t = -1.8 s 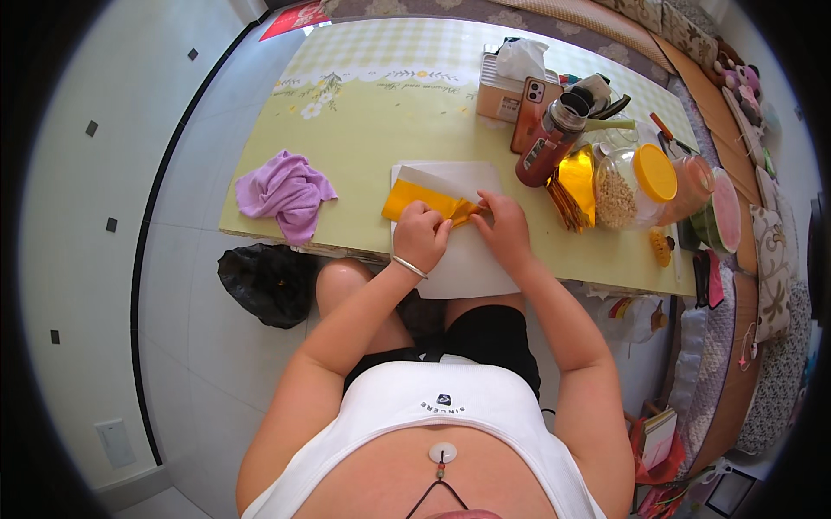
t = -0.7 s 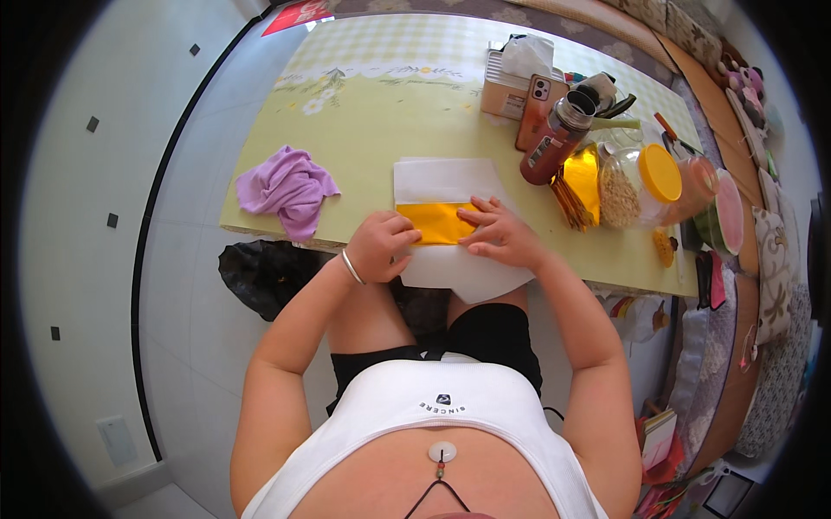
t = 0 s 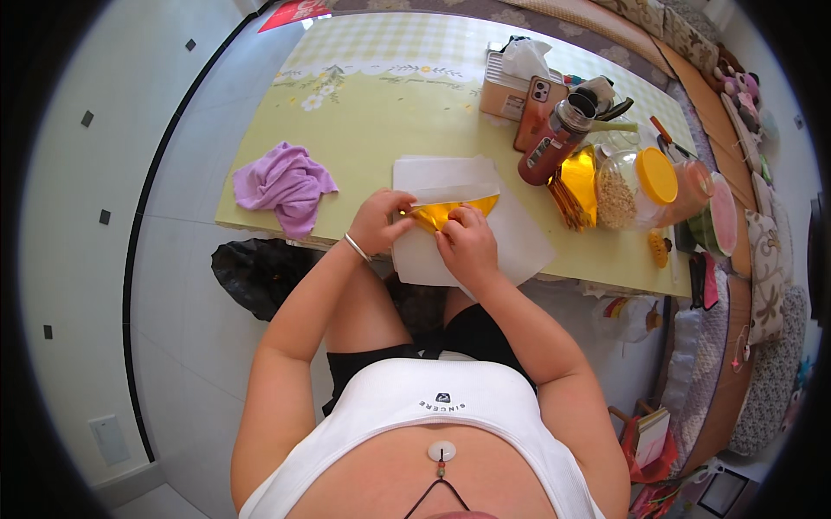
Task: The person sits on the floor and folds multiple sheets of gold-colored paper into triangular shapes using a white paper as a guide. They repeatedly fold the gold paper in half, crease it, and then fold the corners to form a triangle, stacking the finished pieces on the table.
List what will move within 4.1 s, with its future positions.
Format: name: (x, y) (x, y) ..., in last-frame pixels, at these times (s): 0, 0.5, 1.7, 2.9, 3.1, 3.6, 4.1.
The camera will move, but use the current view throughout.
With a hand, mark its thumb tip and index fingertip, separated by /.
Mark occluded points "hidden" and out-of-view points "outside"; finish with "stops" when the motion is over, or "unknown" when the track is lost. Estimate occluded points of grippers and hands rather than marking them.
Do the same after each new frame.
gold foil paper sheet: (444, 211) (446, 212) (450, 220) (450, 217) (450, 202) (442, 186) (442, 191)
left hand: (410, 219)/(416, 201) (417, 206)/(417, 185) (430, 208)/(429, 184) (410, 220)/(416, 203) (409, 209)/(413, 199) (398, 193)/(396, 187) (397, 199)/(397, 194)
right hand: (438, 235)/(447, 229) (440, 230)/(437, 210) (480, 199)/(472, 173) (486, 216)/(488, 200) (491, 205)/(493, 194) (489, 197)/(486, 196) (481, 200)/(477, 199)

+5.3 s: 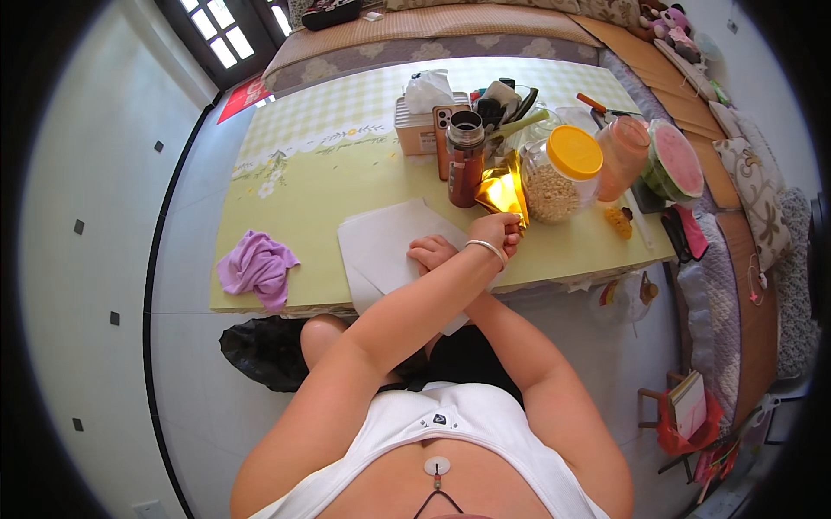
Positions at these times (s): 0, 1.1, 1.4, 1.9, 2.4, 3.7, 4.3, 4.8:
gold foil paper sheet: (413, 266) (424, 275) (416, 268) (401, 268) (404, 267) (402, 267) (397, 256) (396, 257)
stack of white paper sheets: (396, 257) (394, 263) (392, 267) (386, 270) (388, 270) (387, 282) stops
left hand: (517, 212)/(513, 217) (410, 313)/(408, 281) (403, 313)/(412, 285) (375, 310)/(376, 283) (367, 331)/(376, 278) (349, 318)/(372, 286) (358, 277)/(354, 282) (357, 273)/(348, 275)
right hand: (419, 262)/(411, 254) (421, 257)/(413, 249) (410, 263)/(408, 242) (456, 321)/(424, 267) (465, 305)/(432, 276) (462, 295)/(449, 293) (435, 252)/(444, 256) (427, 245)/(443, 251)

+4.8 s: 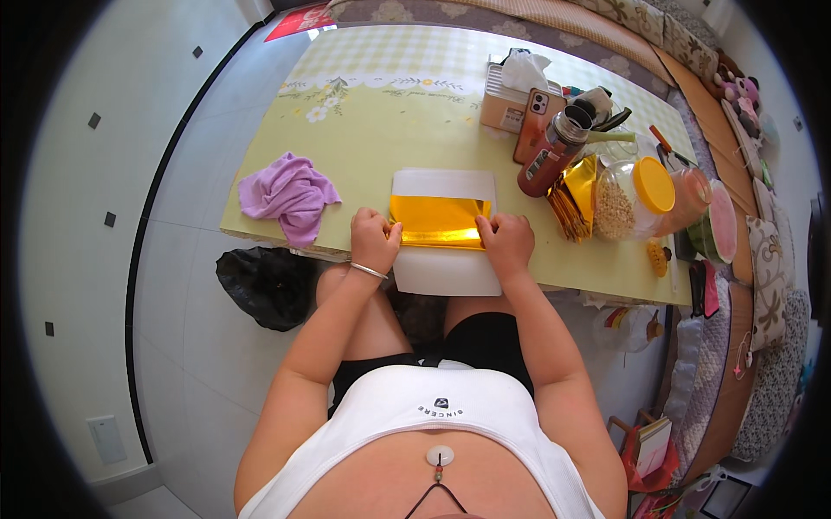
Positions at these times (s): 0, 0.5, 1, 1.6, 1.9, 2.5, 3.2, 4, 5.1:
gold foil paper sheet: (440, 222) (441, 220) (443, 221) (445, 219) (446, 217) (448, 226) (454, 242) stops
left hand: (397, 228)/(387, 228) (423, 262)/(432, 228) (422, 271)/(412, 219) (402, 213)/(396, 199) (402, 210)/(397, 198) (404, 214)/(403, 218) (426, 254)/(410, 249) stops
right hand: (480, 220)/(492, 231) (482, 220)/(493, 221) (465, 254)/(489, 214) (487, 218)/(498, 193) (487, 216)/(499, 194) (496, 209)/(495, 216) (500, 231)/(506, 240) (500, 242)/(509, 250) (502, 249)/(508, 254)

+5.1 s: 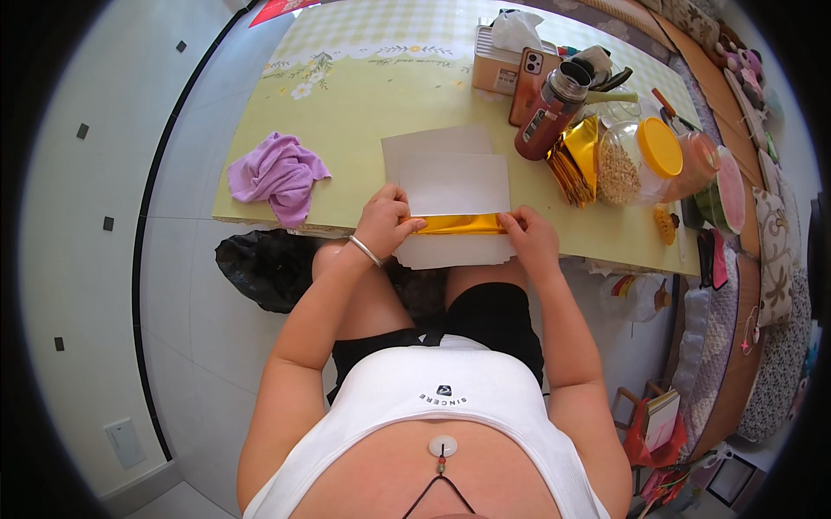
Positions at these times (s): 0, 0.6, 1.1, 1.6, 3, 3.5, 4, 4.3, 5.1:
gold foil paper sheet: (453, 211) (454, 214) (452, 215) (453, 213) (459, 209) (446, 214) (443, 186) (446, 182) (434, 184)
left hand: (421, 224)/(402, 225) (420, 228)/(402, 225) (421, 227)/(401, 226) (423, 224)/(405, 226) (442, 224)/(443, 212) (425, 200)/(437, 200) (424, 244)/(422, 231) (415, 230)/(413, 223) (402, 188)/(391, 177)
right hand: (502, 216)/(508, 221) (498, 223)/(504, 231) (503, 216)/(510, 224) (488, 221)/(499, 200) (499, 236)/(500, 217) (502, 234)/(487, 221) (460, 232)/(463, 229) (459, 230)/(463, 225) (458, 169)/(472, 168)

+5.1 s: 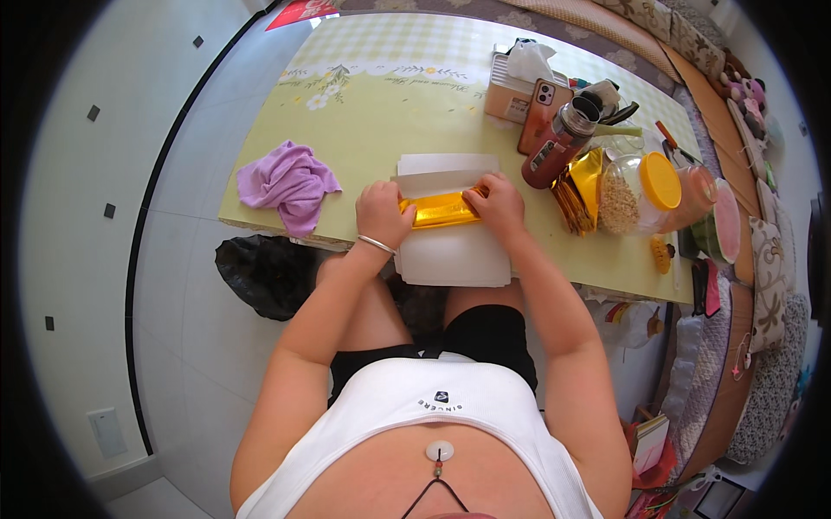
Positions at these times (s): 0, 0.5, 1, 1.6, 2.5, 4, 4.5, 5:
gold foil paper sheet: (441, 206) (441, 205) (443, 202) (453, 193) (431, 198) (439, 216) (444, 219) (447, 218)
left hand: (410, 208)/(400, 196) (460, 250)/(448, 200) (460, 250)/(455, 201) (437, 220)/(441, 192) (449, 214)/(440, 220) (411, 241)/(415, 235) (413, 231)/(403, 229) (416, 229)/(405, 230)
right hand: (466, 192)/(479, 193) (467, 189)/(477, 191) (472, 193)/(484, 172) (484, 227)/(484, 208) (470, 205)/(479, 191) (471, 251)/(463, 233) (446, 241)/(455, 239) (449, 238)/(439, 219)

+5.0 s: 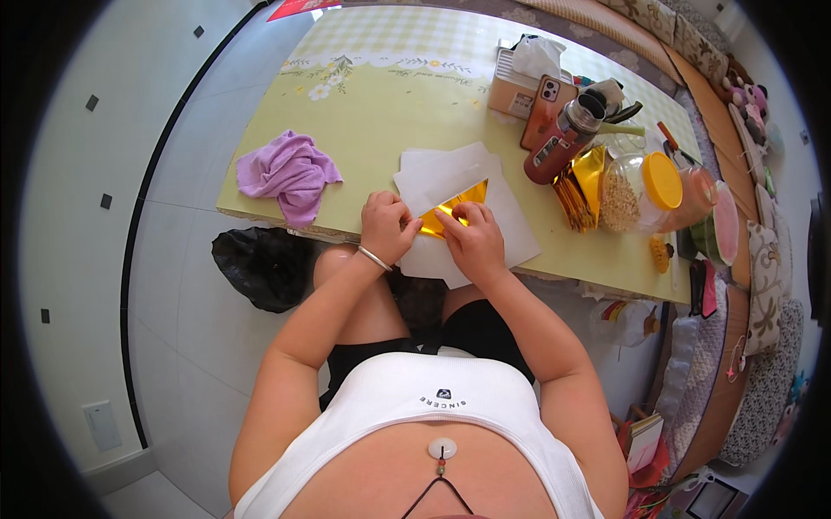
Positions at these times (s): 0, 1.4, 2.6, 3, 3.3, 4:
gold foil paper sheet: (448, 211) (458, 220) (443, 188) (446, 199) (455, 211) (577, 179)
left hand: (417, 222)/(405, 222) (434, 245)/(437, 224) (396, 200)/(394, 199) (399, 206)/(400, 198) (411, 225)/(410, 220) (572, 207)/(568, 206)
right hand: (450, 231)/(441, 211) (483, 210)/(473, 186) (487, 198)/(488, 193) (490, 206)/(485, 204) (504, 209)/(495, 213) (472, 246)/(473, 225)

